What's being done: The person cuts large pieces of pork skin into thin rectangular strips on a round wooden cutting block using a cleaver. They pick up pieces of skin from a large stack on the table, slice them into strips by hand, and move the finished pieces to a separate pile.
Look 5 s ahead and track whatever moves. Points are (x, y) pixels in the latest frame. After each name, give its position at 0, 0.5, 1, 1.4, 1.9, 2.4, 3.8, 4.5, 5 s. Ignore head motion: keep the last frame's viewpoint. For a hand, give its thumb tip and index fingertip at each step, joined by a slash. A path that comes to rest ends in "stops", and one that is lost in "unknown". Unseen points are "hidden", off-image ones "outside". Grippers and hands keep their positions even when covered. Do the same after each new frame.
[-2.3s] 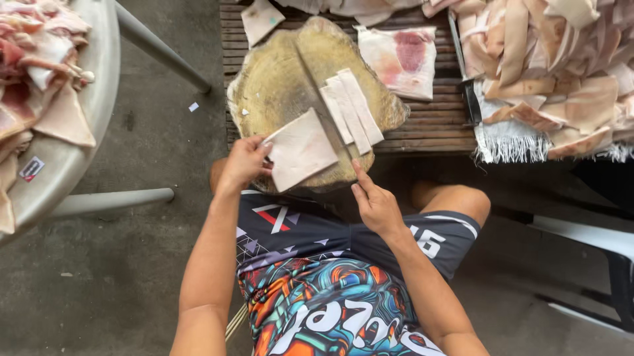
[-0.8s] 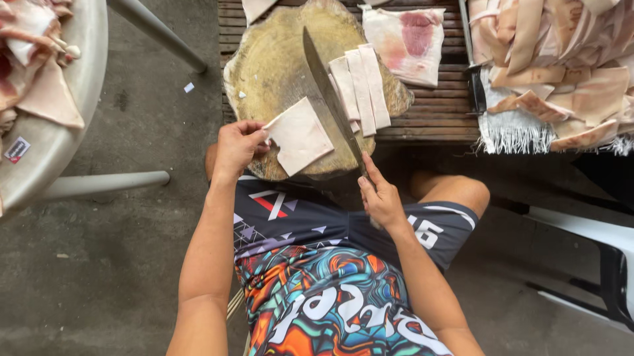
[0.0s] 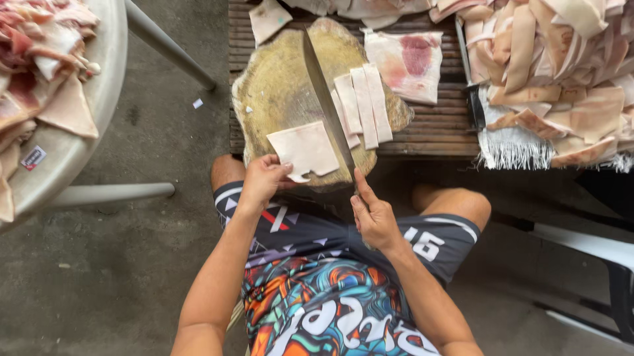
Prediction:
long cleaver knife: (331, 114) (315, 130) (288, 115) (296, 118) (296, 139) (370, 105) (372, 100) outside (561, 23)
bunch of pale pork skin strips: (363, 105) (363, 105) (363, 105) (363, 105) (363, 105) (369, 110) outside outside hidden
pork skin slab with red meat patch: (405, 64) (405, 64) (405, 64) (405, 64) (405, 64) (405, 64) (405, 64) (405, 64) (377, 105)
left hand: (292, 162)/(291, 160) (299, 170)/(293, 159) (296, 171)/(290, 173) (296, 176)/(292, 177) (292, 175)/(289, 175) (301, 153)/(327, 122) (334, 116)/(333, 104) (602, 1)/outside (402, 95)/(408, 50)
right hand: (352, 196)/(356, 162) (342, 196)/(340, 169) (337, 214)/(334, 188) (337, 197)/(333, 167) (330, 207)/(328, 179) (377, 193)/(390, 163) (379, 159)/(385, 136) (578, 75)/(630, 39) (540, 96)/(572, 70)

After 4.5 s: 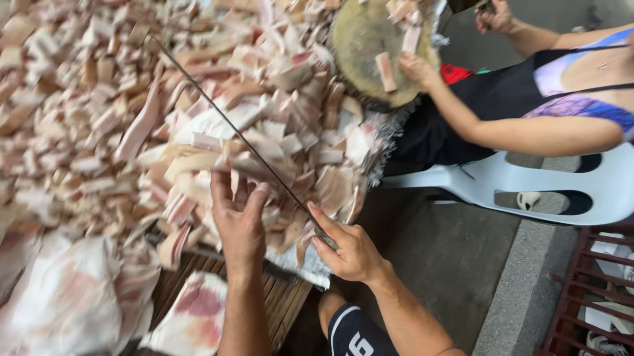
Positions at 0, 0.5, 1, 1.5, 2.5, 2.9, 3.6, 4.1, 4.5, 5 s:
long cleaver knife: (248, 143) (254, 167) (251, 217) (228, 339) (259, 346) (261, 353) (258, 353) (257, 352) (259, 350) (251, 351)
pork skin slab with red meat patch: (190, 316) (214, 267) (223, 271) outside outside outside outside outside outside outside
left hand: (262, 187)/(235, 161) (224, 270)/(180, 241) (218, 267)/(207, 259) outside outside outside outside outside outside outside
right hand: (317, 240)/(315, 202) (312, 248)/(306, 210) (293, 290)/(286, 246) outside/(282, 346) outside/(294, 340) outside/(288, 345) outside/(287, 340) outside/(287, 341) outside/(288, 337) outside/(285, 341)

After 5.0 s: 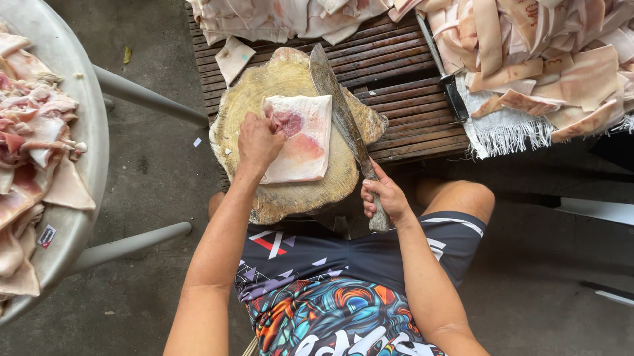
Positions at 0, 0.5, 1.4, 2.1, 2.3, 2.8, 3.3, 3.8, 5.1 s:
long cleaver knife: (348, 131) (350, 130) (350, 126) (351, 122) (350, 117) (348, 124) (341, 128) (310, 138) (328, 141)
pork skin slab with red meat patch: (297, 139) (298, 140) (300, 144) (307, 137) (299, 138) (307, 161) (288, 156) (293, 159) (301, 196)
left hand: (282, 136)/(275, 139) (274, 135)/(265, 93) (266, 141)/(263, 128) (283, 125)/(283, 124) (285, 111)/(271, 94) (297, 147)/(306, 141) (271, 161)/(269, 150) (274, 162)/(272, 149) (277, 191)/(272, 172)
right hand: (367, 185)/(365, 158) (366, 180)/(364, 154) (369, 176)/(366, 152) (371, 176)/(368, 152) (371, 177)/(368, 155) (367, 177)/(365, 154) (361, 191)/(365, 161) (343, 205)/(340, 177) (358, 207)/(356, 179)

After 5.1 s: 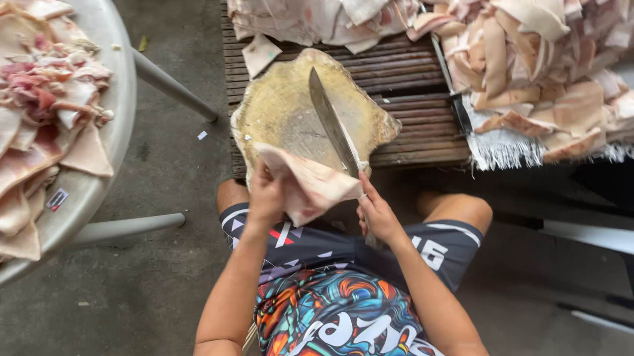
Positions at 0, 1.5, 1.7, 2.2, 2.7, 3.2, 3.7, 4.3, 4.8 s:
long cleaver knife: (339, 135) (315, 140) (328, 140) (343, 125) (343, 121) (346, 127) (346, 137) (324, 132) (352, 133)
pork skin slab with red meat patch: (307, 184) (303, 156) (297, 157) (290, 147) (291, 143) (306, 141) (309, 141) (302, 133) (314, 130)
left hand: (285, 177)/(283, 157) (280, 161)/(270, 147) (283, 146)/(273, 133) (276, 152)/(270, 137) (334, 150)/(319, 135) (319, 135)/(324, 131) (327, 132)/(333, 124) (311, 137)/(316, 130) (303, 127)/(304, 120)
right hand: (360, 201)/(360, 175) (349, 211)/(344, 188) (357, 196)/(356, 173) (363, 183)/(365, 158) (362, 181)/(365, 158) (364, 193)/(367, 166) (377, 221)/(379, 191) (364, 202)/(360, 174) (380, 209)/(381, 181)

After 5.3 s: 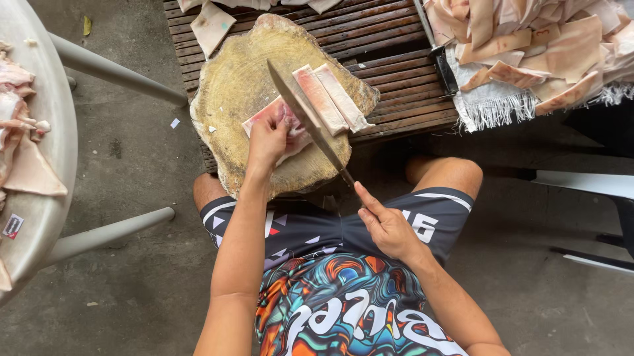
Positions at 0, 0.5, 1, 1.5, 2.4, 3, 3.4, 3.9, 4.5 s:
long cleaver knife: (312, 129) (293, 129) (310, 132) (331, 126) (242, 121) (164, 91) (335, 112) (320, 110) (343, 102)
pork skin slab with red meat patch: (282, 129) (275, 120) (277, 123) (282, 120) (285, 122) (285, 122) (292, 127) (285, 148) (286, 144)
small red meat trimming: hidden hidden (239, 112) (198, 109) (96, 101) (20, 81) stops
left hand: (287, 115)/(291, 127) (277, 120)/(286, 131) (245, 114)/(258, 126) (301, 121)/(276, 107) (54, 109)/(69, 110) (126, 112)/(127, 108) (283, 138)/(267, 130) (265, 144)/(266, 135) (261, 148)/(264, 139)
right hand: (362, 214)/(359, 182) (339, 210)/(335, 179) (353, 207)/(350, 178) (368, 208)/(368, 178) (296, 198)/(287, 160) (247, 165)/(235, 125) (358, 176)/(361, 147) (357, 198)/(360, 169) (372, 226)/(386, 203)

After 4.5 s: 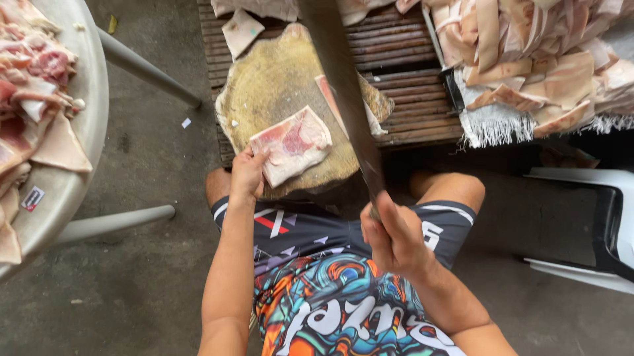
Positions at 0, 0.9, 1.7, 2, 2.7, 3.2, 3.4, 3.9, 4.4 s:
long cleaver knife: (349, 104) (309, 123) (299, 138) (311, 120) (278, 128) (335, 109) (352, 99) (371, 87) (333, 82)
pork skin slab with red meat patch: (291, 146) (289, 144) (290, 148) (288, 145) (281, 139) (274, 134) hidden hidden hidden
bunch of pink-streaked pork skin strips: (335, 104) (335, 104) (335, 104) (335, 104) (335, 104) (335, 104) (320, 110) (318, 110) (306, 99)
left hand: (267, 149)/(271, 141) (264, 142)/(264, 138) (264, 139)/(265, 137) (267, 140)/(268, 141) (261, 148)/(258, 146) (264, 121)/(264, 122) (316, 111)/(274, 105) (336, 128)/(311, 82) (298, 102)/(291, 73)
right hand: (370, 223)/(384, 199) (345, 204)/(345, 176) (329, 199)/(324, 172) (338, 194)/(338, 165) (324, 205)/(319, 177) (358, 190)/(363, 161) (365, 181)/(374, 153) (369, 166)/(381, 140) (353, 161)/(356, 133)

